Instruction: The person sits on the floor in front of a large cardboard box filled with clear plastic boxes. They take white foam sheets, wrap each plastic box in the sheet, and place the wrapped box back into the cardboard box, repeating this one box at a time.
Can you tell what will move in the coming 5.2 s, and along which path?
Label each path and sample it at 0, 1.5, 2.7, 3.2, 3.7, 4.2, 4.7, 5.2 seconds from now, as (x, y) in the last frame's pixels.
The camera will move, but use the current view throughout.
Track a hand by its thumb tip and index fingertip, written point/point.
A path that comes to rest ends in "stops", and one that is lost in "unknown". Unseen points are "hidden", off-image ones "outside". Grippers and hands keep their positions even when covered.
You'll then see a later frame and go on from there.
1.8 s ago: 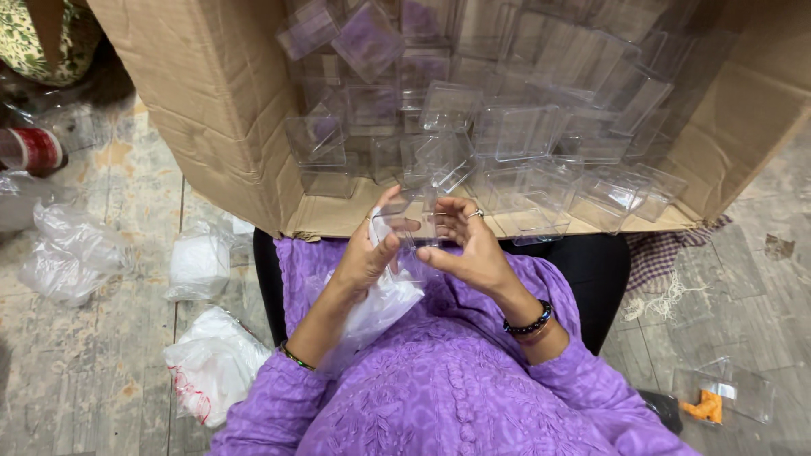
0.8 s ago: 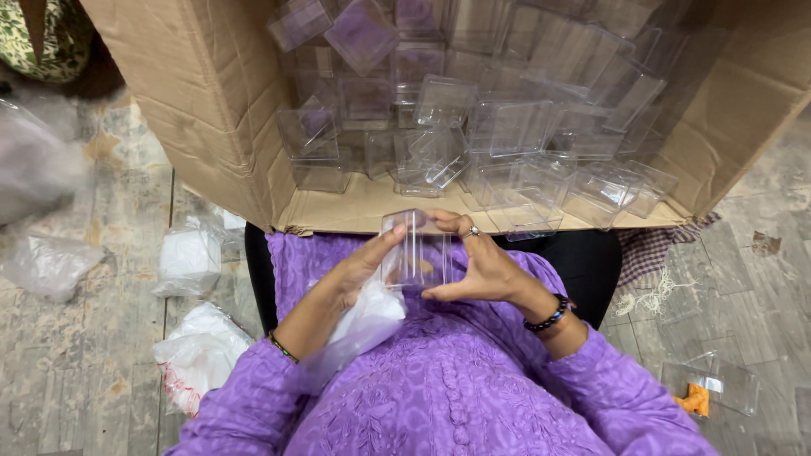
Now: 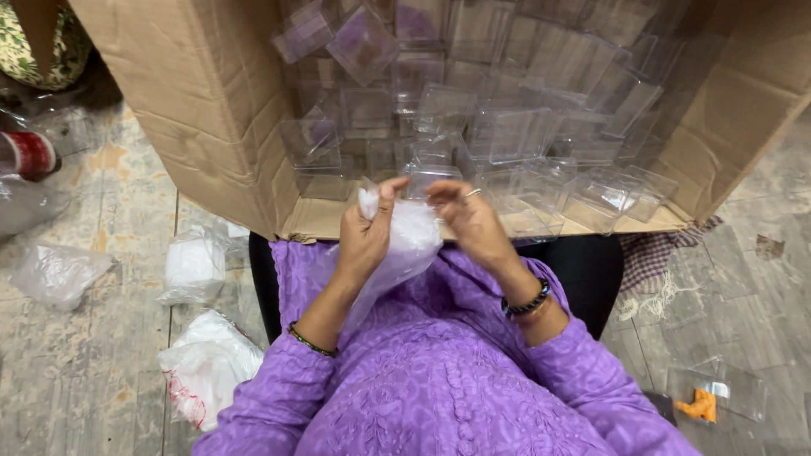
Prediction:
clear plastic box: (428, 190) (434, 192) hidden (220, 281) (224, 267) stops
clear plastic box: hidden hidden hidden hidden hidden (517, 194) (478, 199) (414, 219)
bunch of white wrapping sheets: (399, 247) (397, 246) (211, 393) (209, 319) (385, 219) (357, 221) (384, 224) (379, 297)
thin translucent plastic bag: (416, 225) (431, 185) (211, 339) (220, 277) stops
left hand: (389, 191)/(402, 183) (400, 169)/(398, 176) (188, 308)/(207, 319) (238, 266)/(210, 289) (423, 166)/(400, 168) (415, 159)/(401, 153) (434, 177)/(409, 168) (400, 236)/(388, 205)
right hand: (435, 212)/(433, 188) (463, 174)/(465, 177) unknown

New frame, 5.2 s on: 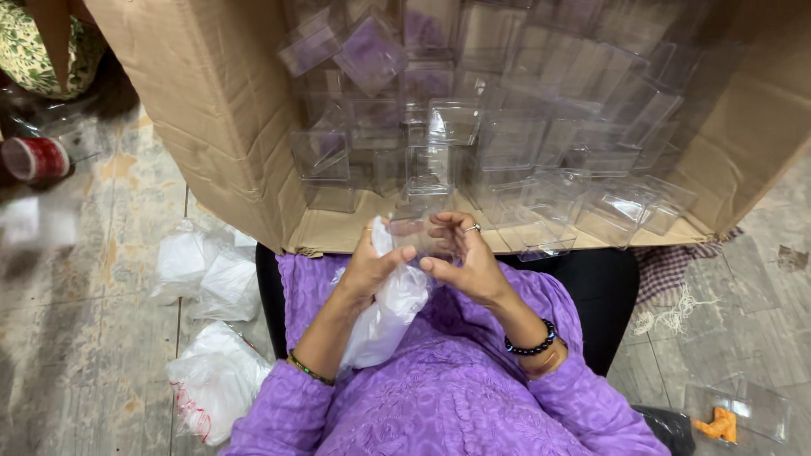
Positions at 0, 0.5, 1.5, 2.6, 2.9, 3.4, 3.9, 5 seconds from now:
clear plastic box: (422, 231) (415, 236) (426, 258) (435, 193) (431, 190) (431, 190) (431, 190) (434, 183)
bunch of white wrapping sheets: (387, 308) (388, 318) (383, 321) (390, 280) (401, 282) (406, 291) (410, 303) (448, 240)
thin translucent plastic bag: hidden hidden hidden hidden (428, 247) (423, 261) (428, 269) (432, 157)
left hand: (408, 247)/(396, 214) (414, 268)/(400, 204) (402, 247)/(423, 225) (407, 206)/(401, 219) (422, 209)/(409, 219) (420, 235)/(417, 238) (424, 247)/(430, 257) (393, 174)/(411, 182)
right hand: (428, 262)/(443, 213) (435, 273)/(443, 212) (444, 298)/(445, 225) (435, 222)/(430, 183) (439, 233)/(437, 216) (450, 229)/(448, 238) (455, 235)/(449, 246) (431, 159)/(442, 163)

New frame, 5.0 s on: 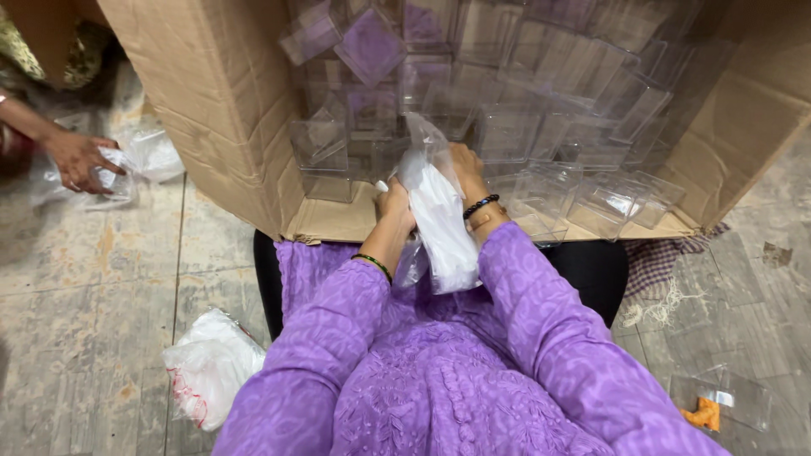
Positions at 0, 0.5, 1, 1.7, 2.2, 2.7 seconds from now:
clear plastic box: (431, 177) (345, 264) (323, 304) (341, 286) (200, 248) (183, 222)
clear plastic box: (450, 111) (450, 111) (450, 111) (450, 111) (452, 97) (471, 152)
bunch of white wrapping sheets: (444, 234) (333, 277) (314, 318) (332, 347) (243, 291) (316, 272)
thin translucent plastic bag: (428, 152) (345, 258) (313, 303) (339, 279) (198, 245) (181, 229)
left hand: (390, 168)/(407, 177) (311, 218)/(318, 201) (299, 263)/(305, 265) (311, 304)/(339, 304) (188, 232)/(204, 260) (314, 225)/(305, 218)
right hand: (428, 154)/(439, 159) (397, 216)/(402, 231) (353, 250)/(360, 271) (319, 284)/(324, 283) (452, 121)/(463, 79) (461, 153)/(463, 137)

